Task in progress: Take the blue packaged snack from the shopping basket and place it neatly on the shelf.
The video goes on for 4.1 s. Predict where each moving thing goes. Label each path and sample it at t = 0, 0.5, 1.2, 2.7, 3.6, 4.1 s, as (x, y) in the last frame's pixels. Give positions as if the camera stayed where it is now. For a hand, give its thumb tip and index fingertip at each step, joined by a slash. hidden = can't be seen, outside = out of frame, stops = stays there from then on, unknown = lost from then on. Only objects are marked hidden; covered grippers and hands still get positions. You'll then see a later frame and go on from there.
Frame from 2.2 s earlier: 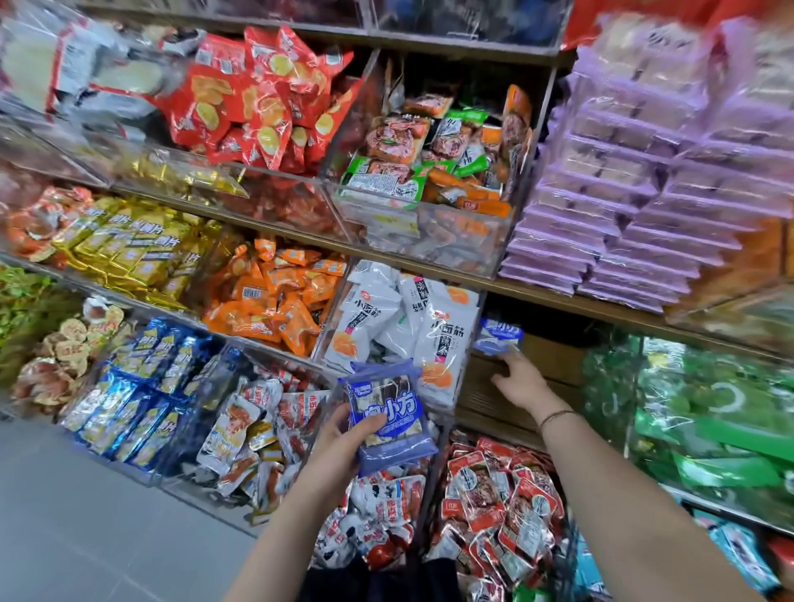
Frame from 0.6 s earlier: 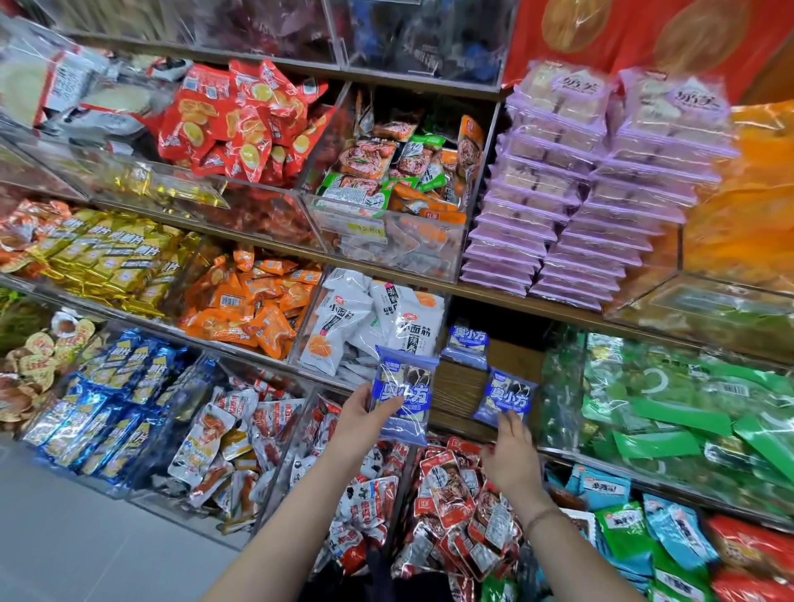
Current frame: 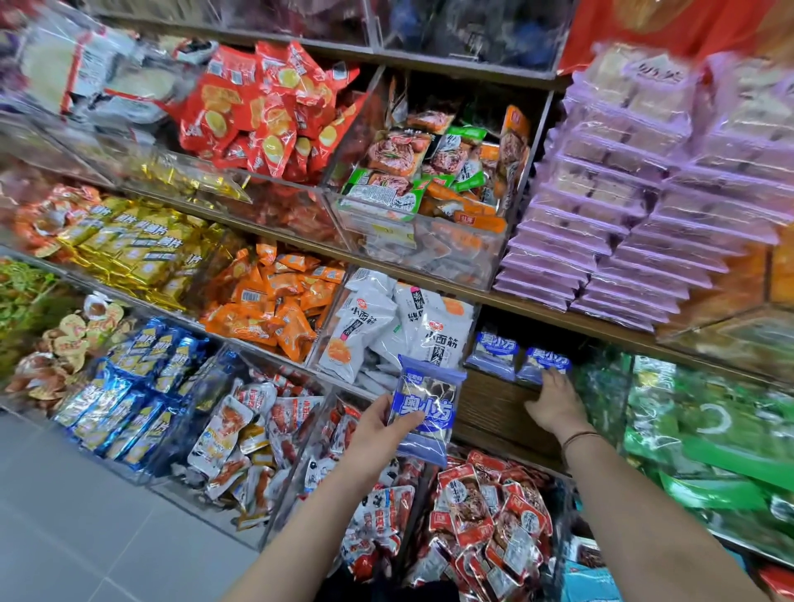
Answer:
blue snack packet: (426, 408) (434, 405) (514, 381) (493, 350) stops
left hand: (421, 413)/(420, 400) (429, 409)/(412, 396) (416, 405)/(380, 367) (422, 487)/(411, 475) outside outside
right hand: (527, 402)/(545, 368) (443, 417)/(441, 413) (524, 396)/(520, 391) (515, 471)/(513, 462) outside outside

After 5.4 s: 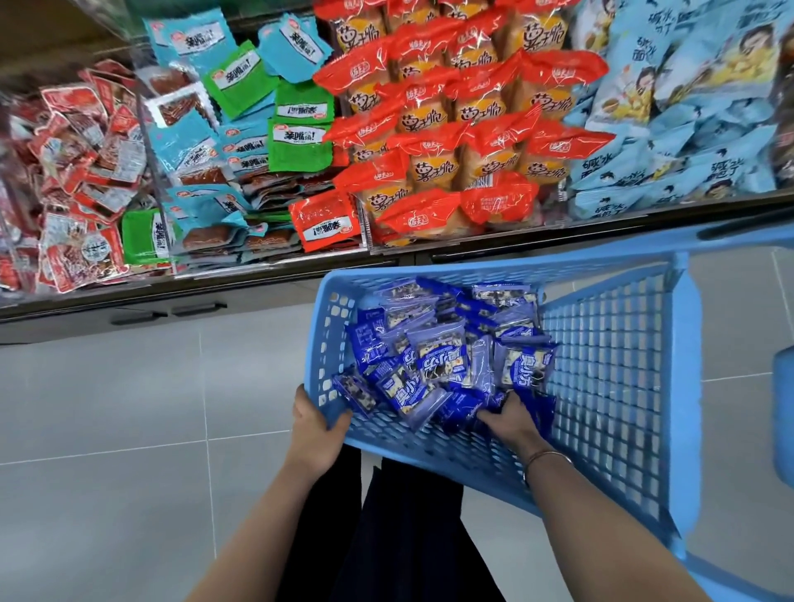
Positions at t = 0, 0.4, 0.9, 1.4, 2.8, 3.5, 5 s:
blue snack packet: hidden hidden (534, 383) (379, 391) (261, 352) outside outside
blue snack packet: hidden hidden hidden (354, 372) (233, 354) outside outside
blue snack packet: hidden hidden hidden (322, 370) (206, 355) outside outside
left hand: (346, 416)/(315, 395) (349, 418)/(302, 387) (411, 397)/(376, 367) (384, 314)/(414, 315) (225, 351)/(254, 312) outside outside
right hand: (476, 414)/(507, 399) (469, 414)/(502, 399) (525, 411)/(549, 388) (403, 372)/(377, 314) (274, 334)/(300, 331) (38, 304)/(7, 289) outside

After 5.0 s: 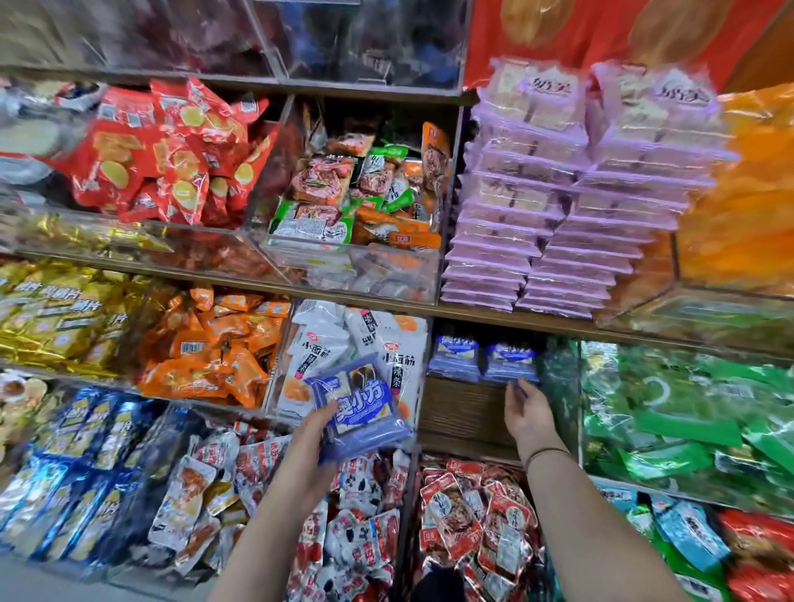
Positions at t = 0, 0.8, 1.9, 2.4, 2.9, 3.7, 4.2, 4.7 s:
blue snack packet: (361, 405) (421, 394) (455, 351) stops
blue snack packet: (357, 418) (353, 420) (364, 417) (455, 403) (512, 359) (514, 357) (513, 371) (513, 371)
left hand: (340, 405)/(352, 402) (336, 394)/(336, 402) (349, 401)/(349, 398) (403, 389)/(387, 381) (384, 400)/(362, 395) (384, 402)/(363, 392) (359, 552)/(361, 556) outside
right hand: (518, 381)/(513, 375) (438, 418)/(435, 412) (435, 406)/(427, 407) (476, 430)/(473, 434) (531, 376)/(520, 372) (494, 383)/(490, 385) (507, 535)/(496, 531) outside

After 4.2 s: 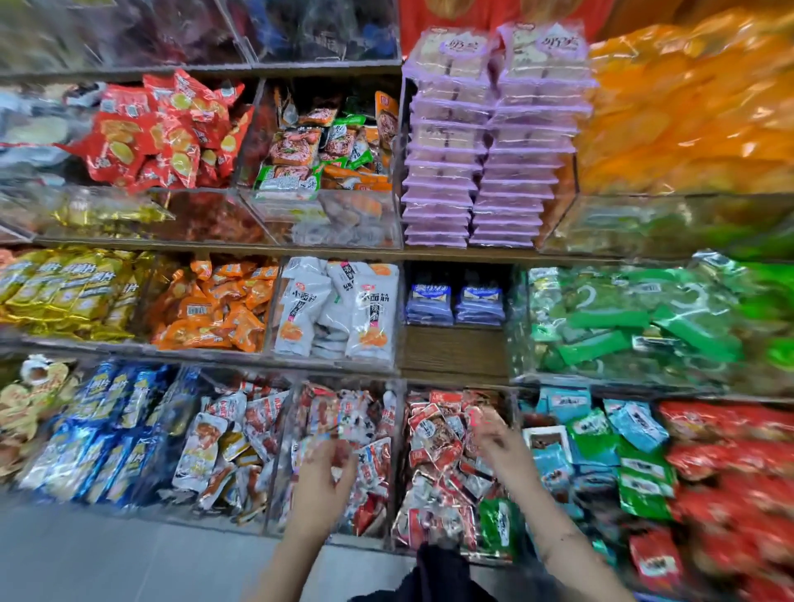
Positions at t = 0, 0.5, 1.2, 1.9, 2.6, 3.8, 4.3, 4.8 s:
left hand: (352, 454)/(353, 456) outside outside outside outside outside outside outside
right hand: (478, 438)/(470, 436) outside outside outside outside outside outside outside

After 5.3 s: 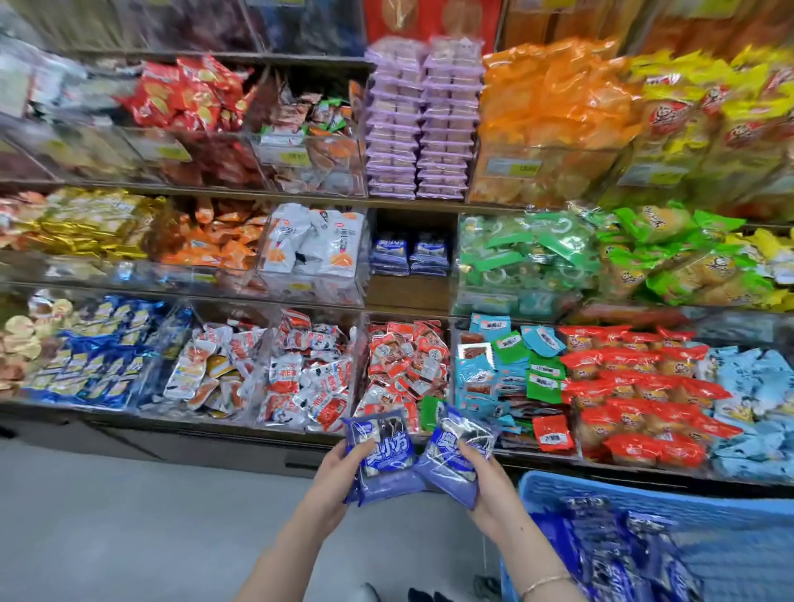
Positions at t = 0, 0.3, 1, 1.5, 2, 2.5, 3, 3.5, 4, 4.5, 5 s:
blue snack packet: (455, 454) (425, 422) (400, 297) (392, 245) (389, 240) (389, 240) (389, 240) (389, 240) (389, 240) (389, 240) hidden
blue snack packet: (385, 454) (308, 427) (300, 302) (300, 264) (305, 269) (366, 253) (422, 244) (432, 245) stops
blue snack packet: (373, 464) (300, 439) (295, 308) (297, 269) (301, 274) (329, 262) (314, 264) (317, 265) (316, 262) (353, 248) (400, 234)
left hand: (375, 449)/(380, 442) (296, 423)/(302, 418) (288, 290)/(287, 293) (289, 250)/(293, 258) (291, 254)/(295, 262) (321, 240)/(325, 253) (303, 256)/(314, 258) (306, 257)/(315, 259) (305, 254)/(311, 256) (339, 234)/(343, 248) (325, 258)/(319, 275)
right hand: (450, 448)/(442, 441) (428, 444)/(426, 427) (408, 304)/(405, 301) (403, 244)/(407, 249) (380, 242)/(387, 240) (369, 252)/(376, 256) (424, 241)/(425, 247) (417, 281)/(418, 284) (412, 270)/(410, 276) (368, 259)/(362, 263) (410, 236)/(409, 242)

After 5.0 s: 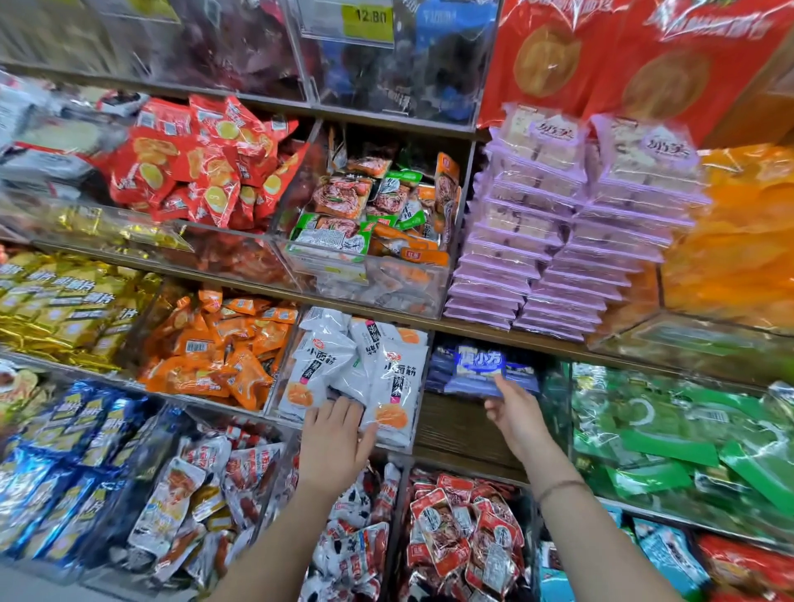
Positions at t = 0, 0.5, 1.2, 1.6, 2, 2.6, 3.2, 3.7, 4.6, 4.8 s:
blue snack packet: (478, 371) (456, 360) (455, 359) (455, 359) (455, 359) (455, 359) hidden hidden hidden hidden
left hand: (370, 414)/(356, 423) (369, 418)/(356, 422) (375, 499)/(373, 499) outside outside outside outside outside outside outside
right hand: (492, 376)/(486, 376) (473, 361)/(485, 352) (492, 479)/(490, 468) outside outside outside outside outside outside outside

